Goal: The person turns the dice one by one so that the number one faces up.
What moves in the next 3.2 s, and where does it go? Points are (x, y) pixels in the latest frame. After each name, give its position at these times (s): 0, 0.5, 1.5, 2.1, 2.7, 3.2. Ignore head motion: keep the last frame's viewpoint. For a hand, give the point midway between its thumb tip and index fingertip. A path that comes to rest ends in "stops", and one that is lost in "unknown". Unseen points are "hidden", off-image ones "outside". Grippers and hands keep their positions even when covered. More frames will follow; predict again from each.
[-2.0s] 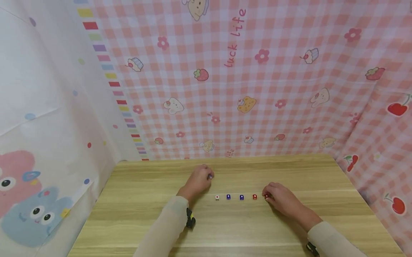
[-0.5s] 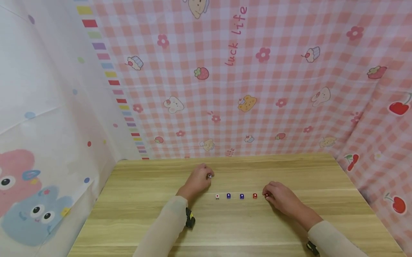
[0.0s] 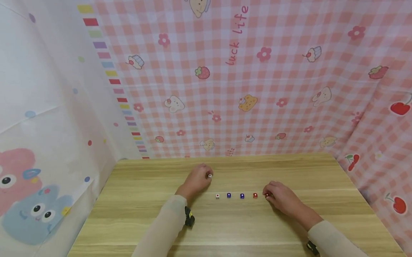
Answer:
white die: (210, 176) (208, 179) (206, 195) (206, 195) (206, 195) hidden
left hand: (210, 175) (208, 178) (206, 194) stops

